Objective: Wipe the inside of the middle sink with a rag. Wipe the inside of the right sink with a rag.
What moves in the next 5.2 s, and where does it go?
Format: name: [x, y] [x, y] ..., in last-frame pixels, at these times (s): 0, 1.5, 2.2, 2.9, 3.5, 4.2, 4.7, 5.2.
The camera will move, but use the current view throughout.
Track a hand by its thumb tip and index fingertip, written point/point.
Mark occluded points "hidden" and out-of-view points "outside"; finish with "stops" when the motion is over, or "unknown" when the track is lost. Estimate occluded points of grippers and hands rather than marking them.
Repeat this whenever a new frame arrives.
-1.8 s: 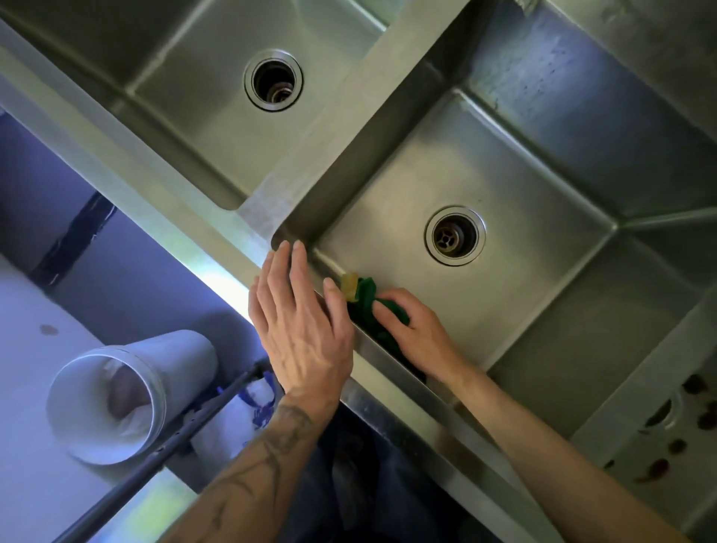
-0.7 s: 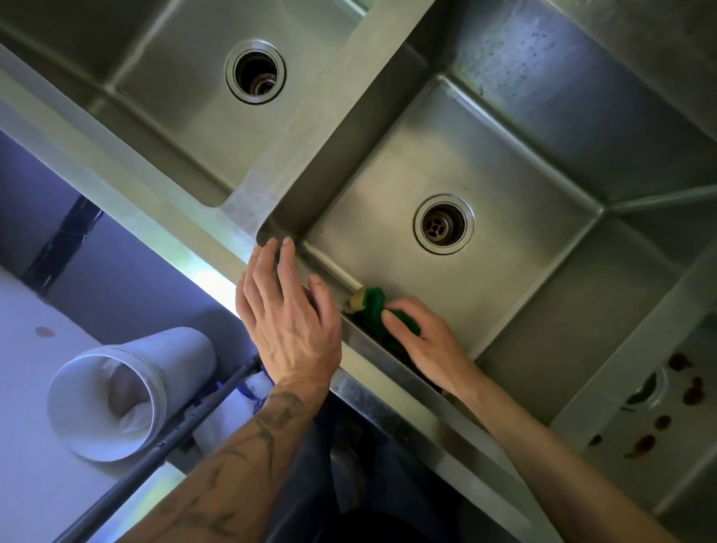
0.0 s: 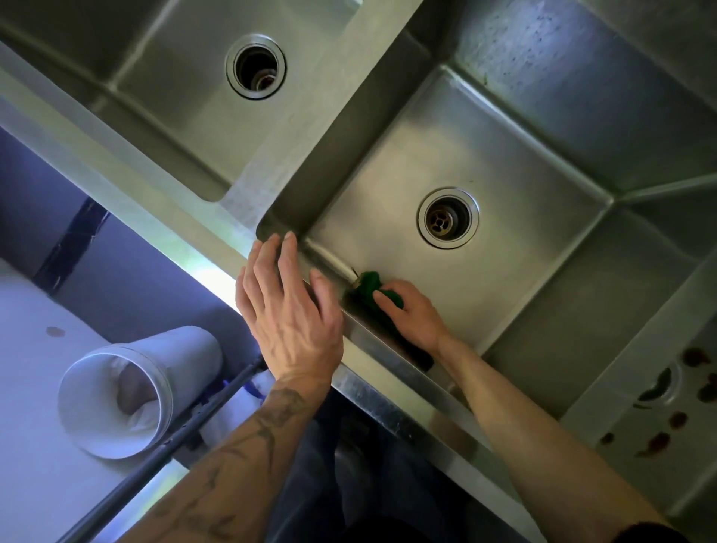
green rag: [379, 307] [417, 336] [396, 323] [414, 303] [480, 323] [489, 313] [500, 334] [532, 366]
left hand: [304, 273]/[281, 238] [304, 273]/[283, 239] [305, 275]/[282, 242] [400, 286]/[402, 266] [497, 328]/[474, 292] [504, 319]/[489, 298] [510, 336]/[501, 327] [545, 341]/[531, 341]
right hand: [377, 293]/[375, 298] [410, 325]/[409, 324] [392, 320]/[387, 321] [426, 270]/[415, 282] [582, 341]/[568, 317] [639, 365]/[660, 356] stops

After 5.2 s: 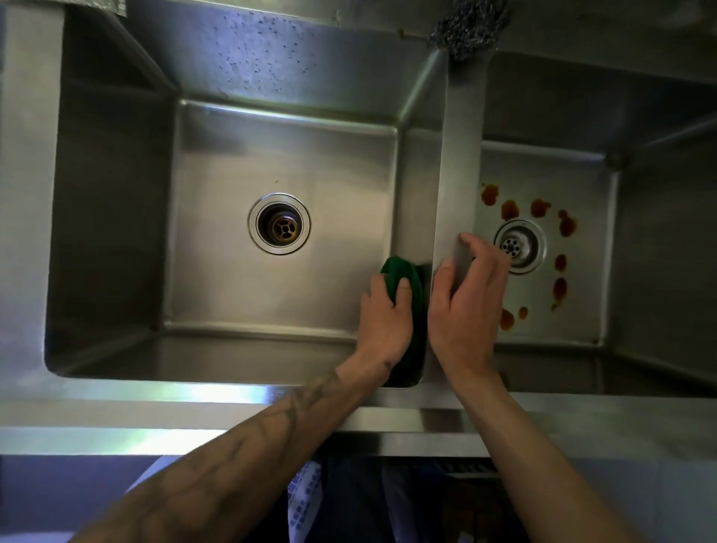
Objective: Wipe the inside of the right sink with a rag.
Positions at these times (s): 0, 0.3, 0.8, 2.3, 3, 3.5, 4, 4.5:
green rag: [407, 305] [399, 291] [410, 248] [401, 229] [403, 209] [409, 156] [424, 96] [399, 169]
left hand: [400, 279]/[397, 284] [398, 268]/[390, 274] [409, 229]/[402, 231] [398, 204]/[391, 211] [402, 184]/[395, 190] [406, 129]/[393, 136] [424, 85]/[419, 91] [400, 160]/[390, 157]

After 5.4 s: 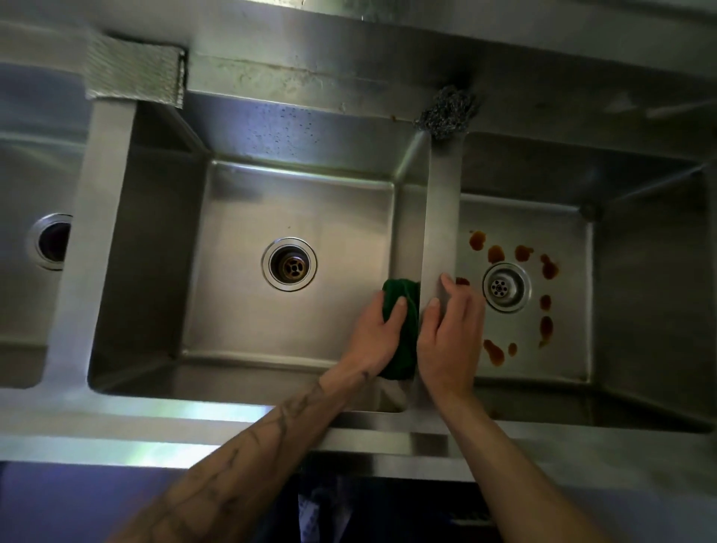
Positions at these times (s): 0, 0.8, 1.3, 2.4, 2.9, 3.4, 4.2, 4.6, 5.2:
green rag: [401, 322] [544, 265] [466, 225] [475, 228] [466, 229] [462, 247] [455, 248] [463, 248] [486, 239]
left hand: [402, 297]/[404, 303] [565, 243]/[532, 230] [462, 232]/[450, 202] [456, 233]/[443, 202] stops
right hand: [435, 297]/[443, 278] [526, 291]/[550, 243] [474, 225]/[487, 203] [455, 219]/[468, 206] [434, 226]/[439, 208] [431, 259]/[430, 235] [428, 259]/[429, 235] [436, 258]/[436, 231] [467, 249]/[468, 225]

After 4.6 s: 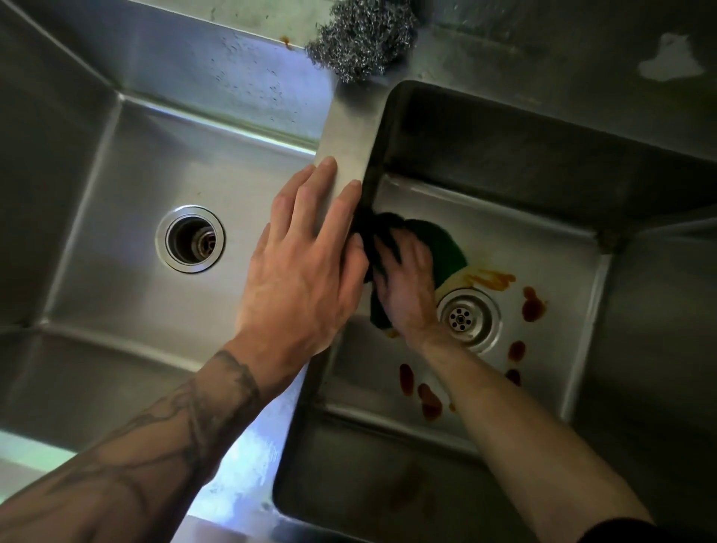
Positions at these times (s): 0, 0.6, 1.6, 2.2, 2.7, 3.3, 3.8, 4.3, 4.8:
green rag: [414, 260] [451, 253] [423, 261] [396, 318] [403, 295] [413, 248] [400, 249] [402, 299] [392, 336]
left hand: [350, 233]/[343, 187] [349, 234]/[342, 188] [347, 228]/[343, 183] [329, 280]/[329, 222] stops
right hand: [377, 265]/[382, 231] [423, 262]/[430, 230] [387, 267]/[400, 234] [375, 343]/[362, 305] [386, 317]/[378, 281] [382, 249]/[397, 218] [368, 256]/[376, 222] [383, 320]/[379, 281] [372, 360]/[362, 323]

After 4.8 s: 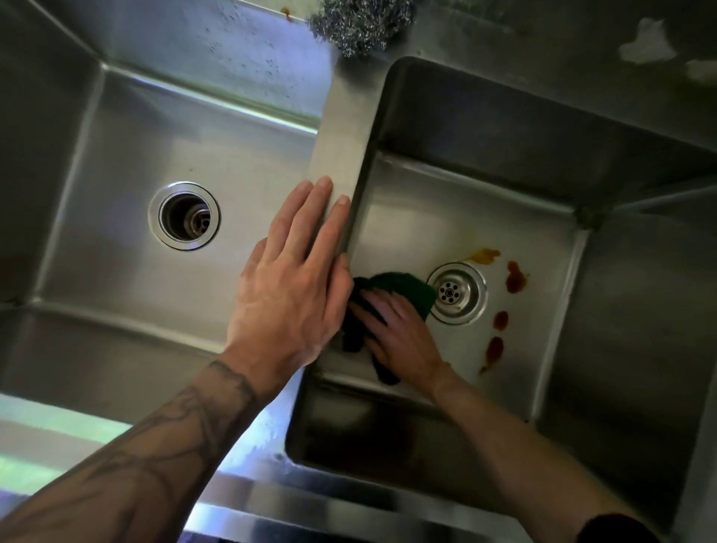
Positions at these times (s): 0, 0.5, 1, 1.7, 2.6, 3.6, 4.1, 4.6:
green rag: [387, 310] [397, 286] [411, 286] [406, 320] [408, 298] [387, 280] [406, 304] [398, 338]
left hand: [336, 253]/[334, 197] [336, 249]/[333, 197] [330, 311]/[319, 254] [321, 312]/[316, 257] stops
right hand: [368, 333]/[358, 298] [375, 303]/[374, 267] [385, 299]/[390, 266] [398, 344]/[380, 313] [378, 298]/[392, 287] [355, 280]/[363, 257] [386, 311]/[384, 289] [378, 351]/[369, 325]

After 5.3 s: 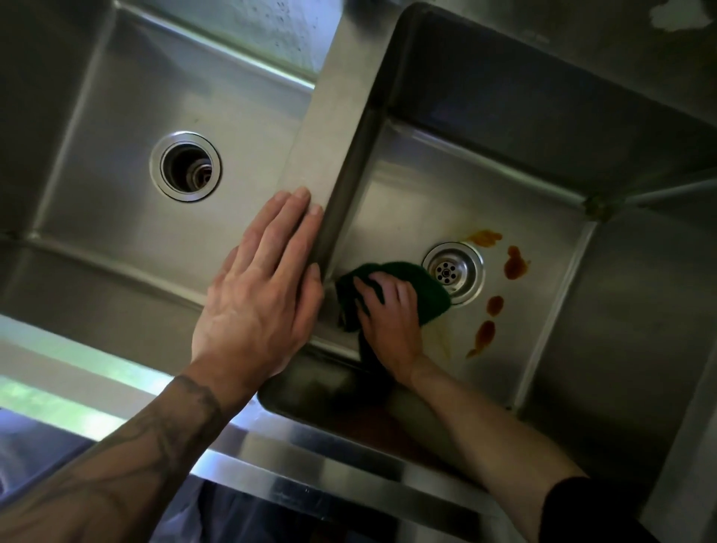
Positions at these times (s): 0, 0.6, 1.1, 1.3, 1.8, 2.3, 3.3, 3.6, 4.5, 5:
green rag: [392, 300] [392, 296] [377, 299] [420, 322] [435, 328] [507, 339] [468, 334] [491, 337] [501, 358] [510, 327]
right hand: [362, 304]/[362, 278] [363, 303]/[363, 275] [344, 306]/[344, 282] [398, 336]/[395, 310] [418, 350]/[413, 322] [480, 329]/[497, 308] [439, 336]/[451, 310] [463, 326]/[486, 310] [470, 359]/[486, 334] [485, 322]/[502, 297]

